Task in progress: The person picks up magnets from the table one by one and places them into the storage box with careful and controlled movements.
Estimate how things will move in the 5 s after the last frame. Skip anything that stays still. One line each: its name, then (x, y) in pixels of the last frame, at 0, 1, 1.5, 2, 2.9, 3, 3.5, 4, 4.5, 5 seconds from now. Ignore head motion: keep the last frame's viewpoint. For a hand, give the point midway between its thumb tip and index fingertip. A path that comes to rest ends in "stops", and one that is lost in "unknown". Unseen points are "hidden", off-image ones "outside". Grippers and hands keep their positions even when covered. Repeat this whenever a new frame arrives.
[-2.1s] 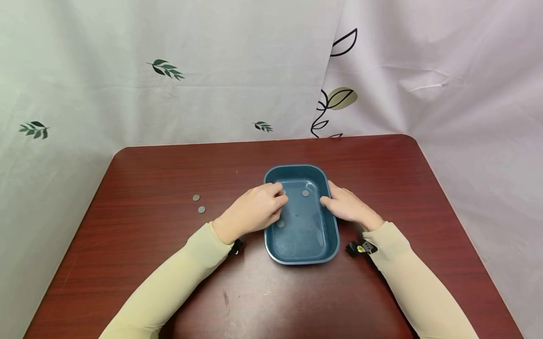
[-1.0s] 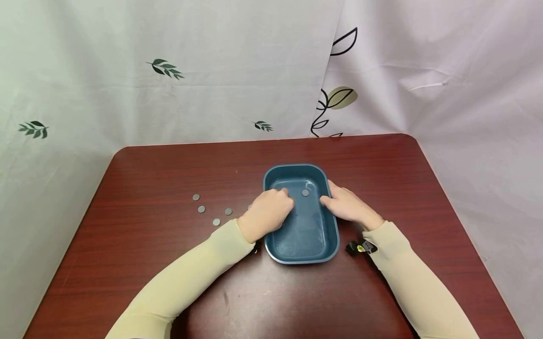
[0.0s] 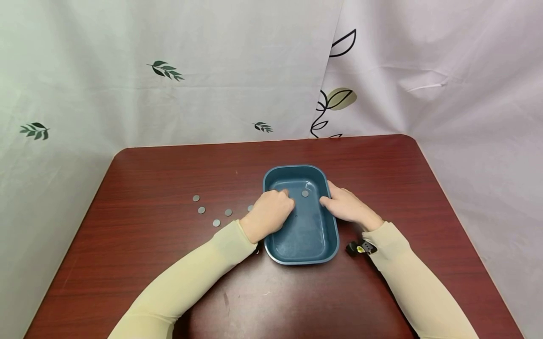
left hand: (281, 209) (282, 207) (286, 209) (285, 212) (258, 200) (253, 198) (231, 201) (215, 200) (209, 203) (202, 206)

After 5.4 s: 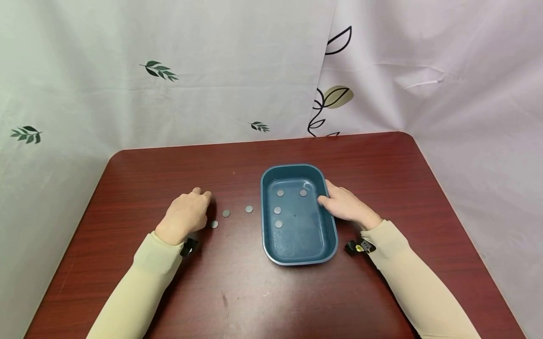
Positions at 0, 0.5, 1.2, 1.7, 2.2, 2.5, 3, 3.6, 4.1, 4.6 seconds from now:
left hand: (195, 209) (195, 210) (193, 211) (193, 210) (194, 209) (199, 206) (216, 202) (258, 200) (294, 207) (301, 217)

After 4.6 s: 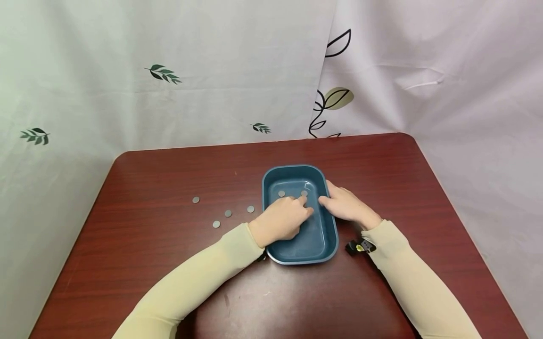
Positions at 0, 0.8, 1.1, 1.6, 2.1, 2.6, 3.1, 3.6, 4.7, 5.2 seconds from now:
left hand: (302, 217) (300, 221) (299, 221) (300, 221) (300, 221) (299, 219) (300, 217) (293, 211) (226, 201) (208, 198)

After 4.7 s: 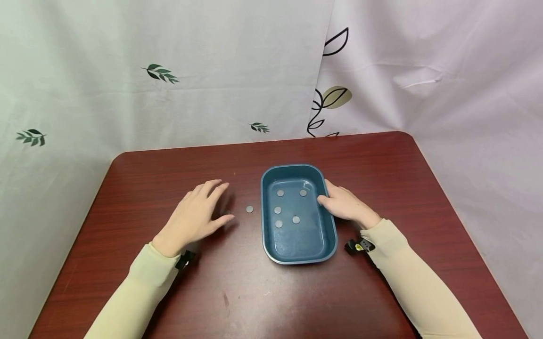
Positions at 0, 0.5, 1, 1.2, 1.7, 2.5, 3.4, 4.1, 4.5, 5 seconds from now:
small round gray magnet: hidden hidden hidden hidden (193, 202) hidden (190, 203) (194, 201) (212, 200) (243, 208)
left hand: (224, 201) (206, 198) (195, 203) (192, 202) (189, 202) (187, 203) (186, 205) (190, 204) (206, 204) (236, 212)

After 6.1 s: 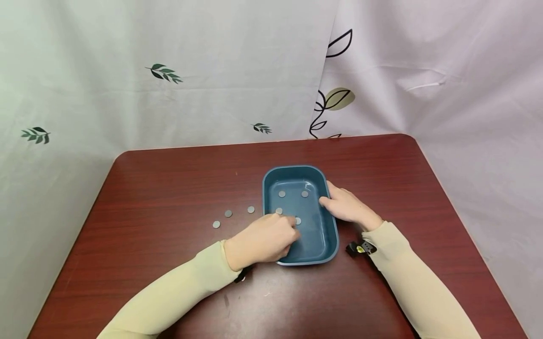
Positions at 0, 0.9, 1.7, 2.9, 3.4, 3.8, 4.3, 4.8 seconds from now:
left hand: (284, 243) (286, 240) (287, 237) (289, 237) (280, 230) (257, 219) (230, 216) (213, 224)

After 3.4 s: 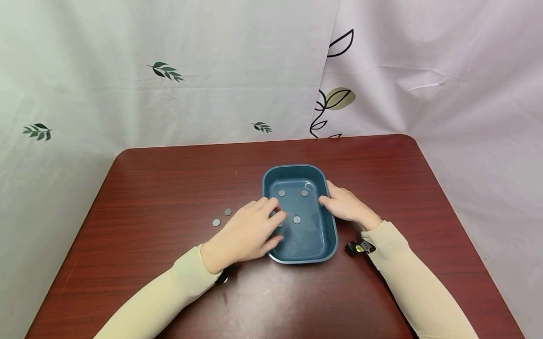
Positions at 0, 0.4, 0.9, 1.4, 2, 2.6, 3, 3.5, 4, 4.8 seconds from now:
small round gray magnet: (216, 222) hidden hidden hidden hidden hidden (221, 219) (232, 219) (256, 221) hidden
left hand: (280, 229) (257, 217) (230, 215) (213, 222) (210, 219) (210, 222) (212, 222) (224, 222) (245, 224) (288, 233)

